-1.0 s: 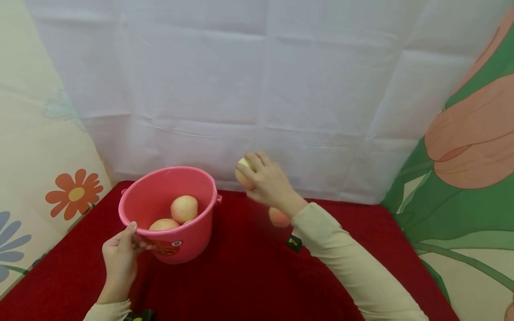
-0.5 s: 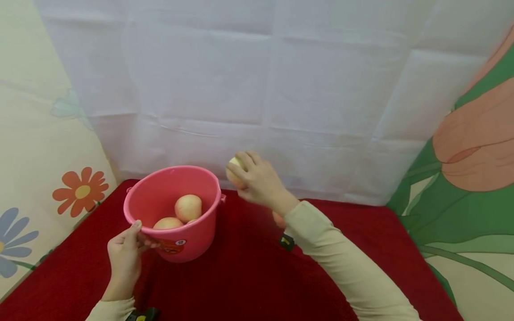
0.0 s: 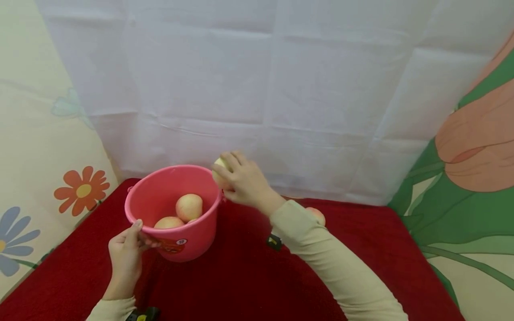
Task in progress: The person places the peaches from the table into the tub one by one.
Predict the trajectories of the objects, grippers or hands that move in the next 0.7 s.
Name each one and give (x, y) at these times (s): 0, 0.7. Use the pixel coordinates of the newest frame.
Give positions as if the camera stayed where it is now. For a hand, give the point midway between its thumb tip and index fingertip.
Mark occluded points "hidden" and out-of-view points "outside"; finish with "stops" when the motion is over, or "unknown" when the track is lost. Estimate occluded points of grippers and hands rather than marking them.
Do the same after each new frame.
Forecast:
red and yellow peach: (222, 172) (199, 177)
right hand: (219, 179) (194, 182)

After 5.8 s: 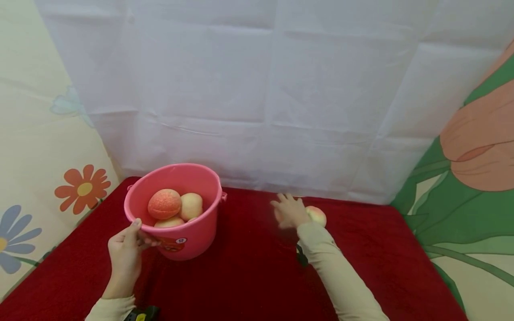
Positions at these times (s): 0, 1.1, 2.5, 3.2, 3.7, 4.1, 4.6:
pink and yellow peach: (281, 214) (281, 213) (282, 202) (286, 194) (287, 192) (284, 189) (279, 187)
right hand: (276, 216) (277, 217) (281, 208) (282, 196) (283, 193) (279, 190) (274, 188)

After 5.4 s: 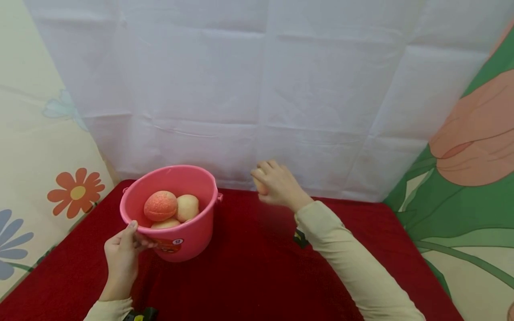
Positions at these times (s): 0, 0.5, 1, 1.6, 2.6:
pink and yellow peach: (263, 184) (254, 181) (246, 180) (231, 179) (201, 177)
right hand: (258, 184) (250, 183) (242, 180) (226, 178) (193, 177)

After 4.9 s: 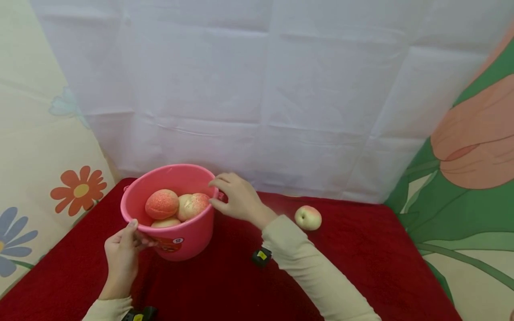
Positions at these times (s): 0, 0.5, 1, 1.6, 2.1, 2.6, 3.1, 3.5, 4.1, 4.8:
right hand: (209, 194) (224, 197) (243, 201) (261, 205) (276, 209) (287, 211) (293, 215) (297, 217) (298, 219) (301, 222)

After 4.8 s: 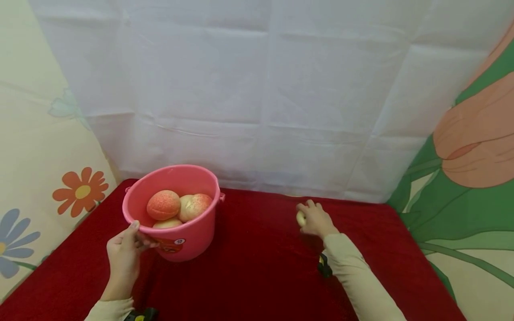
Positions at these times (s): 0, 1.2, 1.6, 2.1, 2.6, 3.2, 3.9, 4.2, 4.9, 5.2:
pale yellow-green peach with pink blush: (306, 218) (307, 216) (308, 214) (306, 208) (306, 202) (303, 199) (296, 197) (294, 196) (283, 194) (279, 193)
right hand: (302, 222) (304, 217) (303, 215) (304, 206) (304, 201) (302, 197) (296, 194) (293, 192) (283, 191) (279, 190)

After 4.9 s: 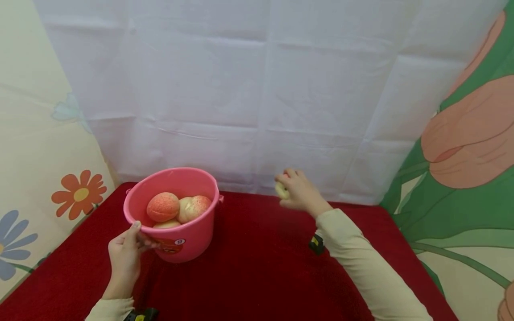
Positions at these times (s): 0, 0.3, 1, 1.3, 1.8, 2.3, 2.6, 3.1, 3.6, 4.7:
pale yellow-green peach with pink blush: (284, 188) (281, 188) (271, 188) (268, 188) (263, 187) (259, 186) (256, 184) (251, 184) (245, 183) (226, 183)
right hand: (280, 191) (276, 191) (267, 191) (264, 191) (260, 190) (255, 190) (252, 189) (247, 188) (240, 188) (218, 186)

